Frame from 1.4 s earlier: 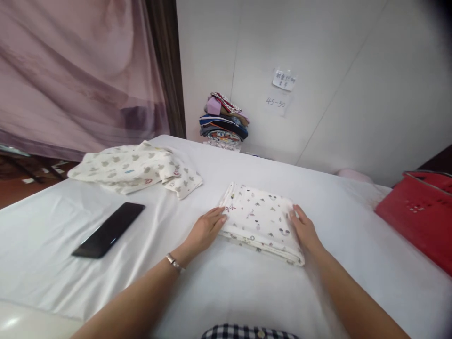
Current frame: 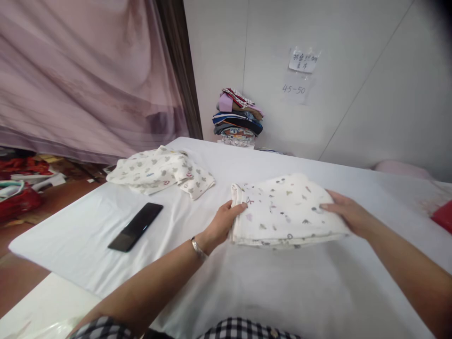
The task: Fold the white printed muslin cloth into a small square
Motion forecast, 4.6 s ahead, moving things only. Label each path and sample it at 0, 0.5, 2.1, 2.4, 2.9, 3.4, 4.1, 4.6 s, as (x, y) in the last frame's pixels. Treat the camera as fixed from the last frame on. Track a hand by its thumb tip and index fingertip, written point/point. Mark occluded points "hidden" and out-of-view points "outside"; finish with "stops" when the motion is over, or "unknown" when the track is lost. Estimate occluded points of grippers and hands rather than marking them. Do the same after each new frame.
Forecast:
folded white printed muslin cloth: (284, 212) (283, 212) (280, 213) (281, 216) (276, 217) (278, 219) (282, 210) (282, 210)
left hand: (248, 206)/(250, 205) (277, 224)/(277, 219) (247, 197)/(248, 195) (250, 200)/(244, 193) (250, 201)/(246, 191) (247, 199)/(247, 196) stops
right hand: (321, 206)/(314, 191) (302, 198)/(299, 191) (250, 199)/(252, 194) (255, 194)/(253, 193) (244, 191)/(245, 195) (250, 203)/(247, 197) (253, 207)/(254, 207) (258, 202)/(250, 202)

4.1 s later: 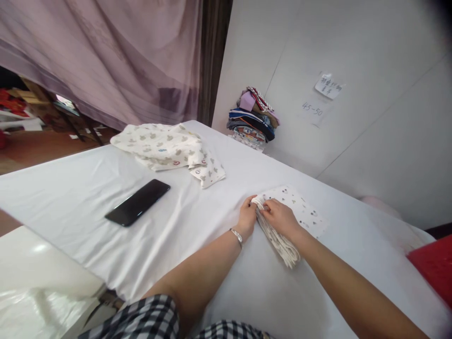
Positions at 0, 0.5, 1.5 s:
right hand: (263, 209)/(263, 210) (269, 206)/(261, 204) (263, 203)/(259, 199)

